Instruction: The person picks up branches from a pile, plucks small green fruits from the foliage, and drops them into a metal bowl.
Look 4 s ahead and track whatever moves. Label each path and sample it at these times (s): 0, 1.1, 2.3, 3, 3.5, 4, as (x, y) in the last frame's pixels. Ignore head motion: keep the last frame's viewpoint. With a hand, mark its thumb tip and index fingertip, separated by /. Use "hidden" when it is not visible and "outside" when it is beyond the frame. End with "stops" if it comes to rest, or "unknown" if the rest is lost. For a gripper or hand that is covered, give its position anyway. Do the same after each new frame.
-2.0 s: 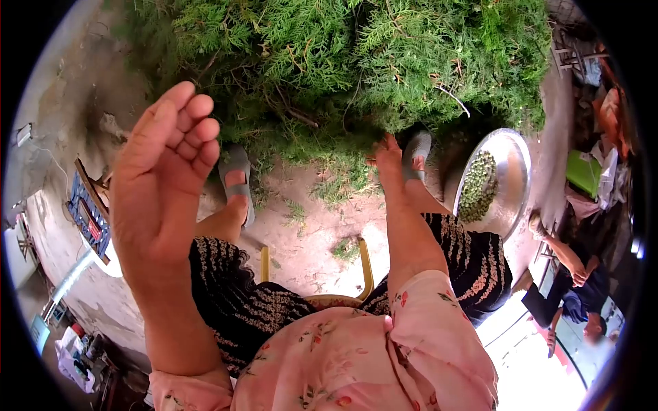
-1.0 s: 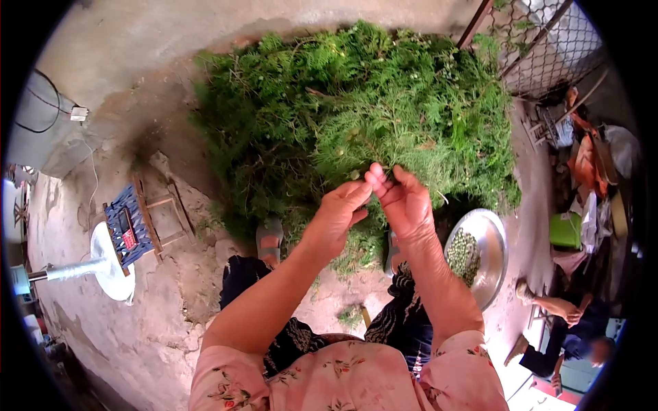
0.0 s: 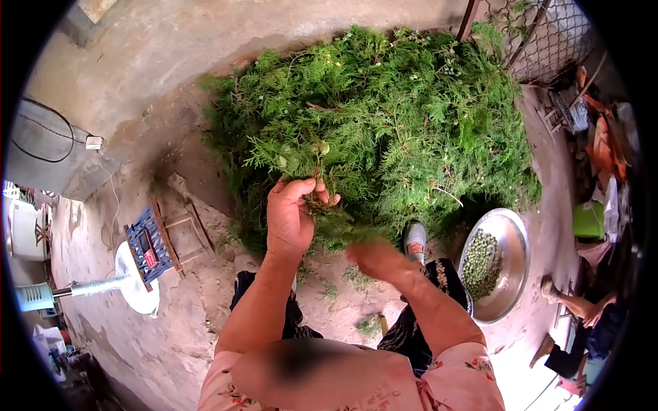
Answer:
green cypress branch: (314, 177) (335, 190) (347, 193) (356, 198) (350, 189) (341, 190)
left hand: (310, 182)/(313, 175) (352, 202)/(351, 204) (371, 207)/(367, 205) (380, 217)/(378, 220) (366, 204)/(368, 209) (352, 200)/(355, 201)
right hand: (349, 258)/(342, 253) (372, 192)/(367, 193) (384, 193)/(379, 194) (407, 179)/(406, 157) (377, 195)/(379, 190) (399, 190)/(393, 193)

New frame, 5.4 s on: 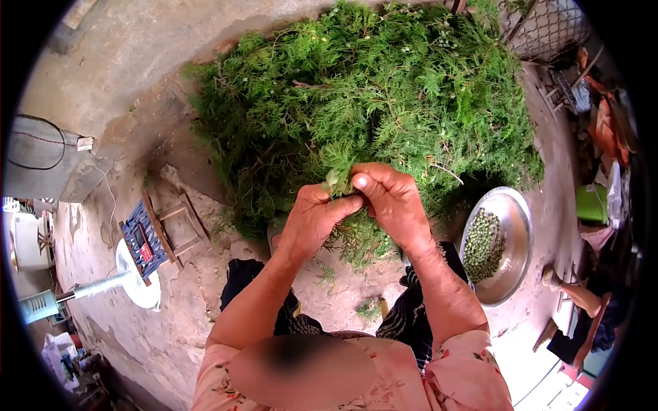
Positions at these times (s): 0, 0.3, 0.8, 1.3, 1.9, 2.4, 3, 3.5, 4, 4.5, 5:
green cypress branch: (338, 177) (344, 183) (341, 177) (344, 186) (346, 190) (335, 187) (345, 182) (346, 185) (326, 188) (319, 202) (329, 198)
handful of small green fruits: hidden (386, 192) (378, 190) (371, 189) (383, 186) (393, 184) (390, 192) (412, 197) (433, 202) hidden hidden
left hand: (357, 200)/(359, 199) (353, 194)/(355, 191) (330, 189)/(327, 180) (339, 195)/(330, 189) (335, 202)/(335, 185) (343, 202)/(345, 161) (345, 194)/(352, 159) (342, 198)/(353, 178) (324, 187)/(339, 163) (294, 158)/(307, 148) (302, 156)/(318, 149)
right hand: (352, 186)/(350, 173) (386, 163)/(379, 170) (381, 171)/(375, 169) (351, 197)/(350, 175) (344, 202)/(347, 187) (401, 162)/(386, 161) (374, 165)/(366, 164) (351, 191)/(345, 185) (433, 175)/(426, 173) (513, 231)/(511, 233) (522, 247)/(522, 250)

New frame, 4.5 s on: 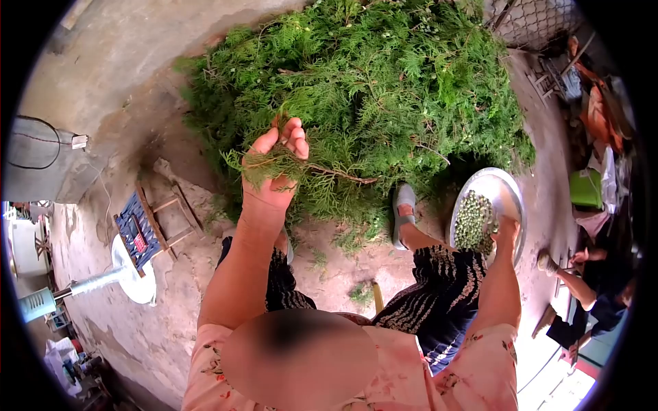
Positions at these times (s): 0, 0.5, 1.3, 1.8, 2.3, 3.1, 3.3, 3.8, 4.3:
green cypress branch: (298, 170) (308, 167) (309, 184) (474, 187) hidden hidden hidden hidden hidden
green cypress branch: hidden hidden hidden hidden hidden (349, 93) (338, 83) (357, 94) (312, 99)
left hand: (273, 129)/(285, 119) (281, 128)/(296, 121) (287, 135)/(296, 128) (243, 125)/(256, 118) (206, 127)/(216, 121) (245, 118)/(252, 113) (262, 119)/(271, 117) (300, 120)/(317, 125) (313, 107)/(330, 105)
right hand: (503, 209)/(501, 212) (513, 225)/(513, 229) (360, 209)/(357, 189) (488, 212)/(486, 201) (495, 283)/(498, 284) (368, 120)/(374, 115) (365, 113)/(368, 107) (399, 119)/(396, 115) (401, 149)/(380, 153)

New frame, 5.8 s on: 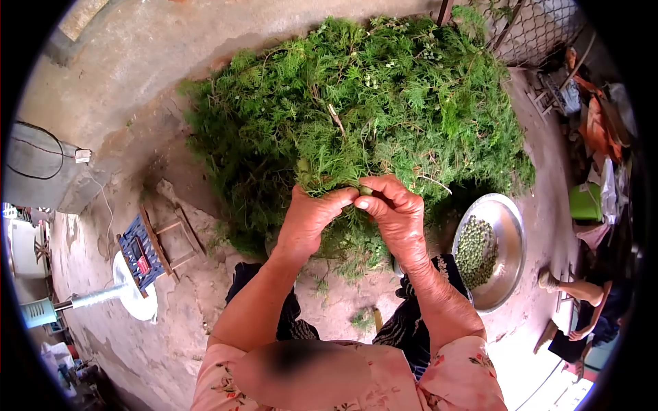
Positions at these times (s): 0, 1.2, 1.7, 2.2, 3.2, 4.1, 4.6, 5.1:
green cypress branch: (334, 180) (366, 222) (363, 225) (366, 229) (375, 220) (386, 254) (365, 311) hidden
handful of small green fruits: (365, 190) (367, 202) (388, 203) (382, 205) hidden hidden hidden hidden
left hand: (355, 191)/(351, 182) (371, 221)/(366, 217) (362, 217)/(357, 213) (371, 224)/(362, 218) (361, 220)/(363, 212) (354, 201)/(364, 197) (315, 257)/(318, 242) (221, 207)/(218, 202)
right hand: (359, 203)/(364, 181) (377, 195)/(374, 189) (376, 213)/(372, 195) (392, 190)/(378, 199) (410, 186)/(402, 179) (495, 269)/(496, 246) (415, 336)/(408, 326) (474, 371)/(478, 370)

